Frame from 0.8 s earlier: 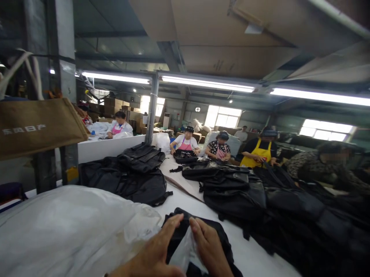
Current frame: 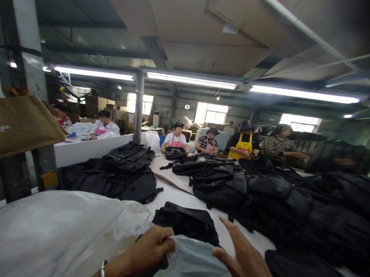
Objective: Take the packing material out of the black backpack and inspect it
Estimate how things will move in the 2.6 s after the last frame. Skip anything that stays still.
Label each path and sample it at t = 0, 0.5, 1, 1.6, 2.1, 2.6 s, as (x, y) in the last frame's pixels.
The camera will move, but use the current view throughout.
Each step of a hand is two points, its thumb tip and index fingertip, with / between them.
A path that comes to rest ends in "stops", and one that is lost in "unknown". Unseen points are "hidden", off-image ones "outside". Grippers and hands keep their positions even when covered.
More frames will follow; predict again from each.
black backpack with buckled flap: (186, 235) (186, 235) outside (179, 260) (178, 260) outside
small translucent plastic packing sheet: (194, 259) (187, 259) (302, 239) (198, 231) (198, 218) (206, 221)
left hand: (177, 243)/(173, 254) (183, 240)/(180, 250) (171, 251)/(174, 252) (179, 216)/(179, 205) (178, 264)/(174, 265) (176, 231)/(180, 227)

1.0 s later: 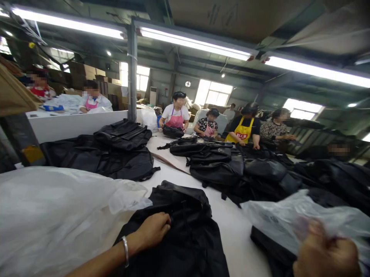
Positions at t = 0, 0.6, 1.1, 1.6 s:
black backpack with buckled flap: (176, 240) (174, 226) (173, 227) (179, 240)
small translucent plastic packing sheet: (304, 223) (194, 208) (195, 196) (202, 199)
left hand: (167, 225)/(170, 225) (176, 194)/(176, 184) (174, 236)/(170, 236) (173, 206)/(177, 202)
right hand: (300, 217)/(298, 220) (192, 192)/(189, 197) (192, 179)/(188, 179) (189, 189)/(186, 191)

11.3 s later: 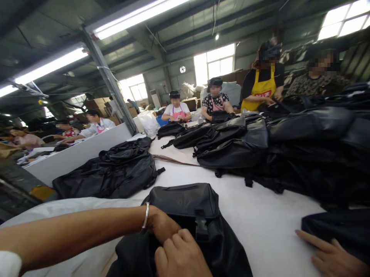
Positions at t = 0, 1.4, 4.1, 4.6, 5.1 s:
black backpack with buckled flap: (185, 239) (157, 251) hidden hidden outside
left hand: (177, 239)/(178, 242) (143, 234)/(146, 237) unknown
right hand: (154, 251)/(162, 261) (162, 212)/(151, 201) unknown

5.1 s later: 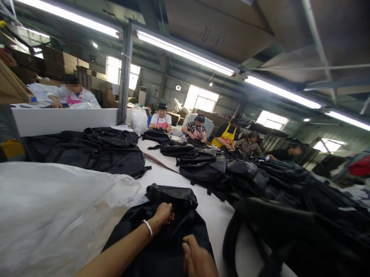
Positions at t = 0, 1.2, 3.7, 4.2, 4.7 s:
black backpack with buckled flap: (165, 239) (162, 242) (171, 229) (165, 236) (166, 235)
left hand: (173, 203)/(174, 210) (166, 201)/(164, 198) unknown

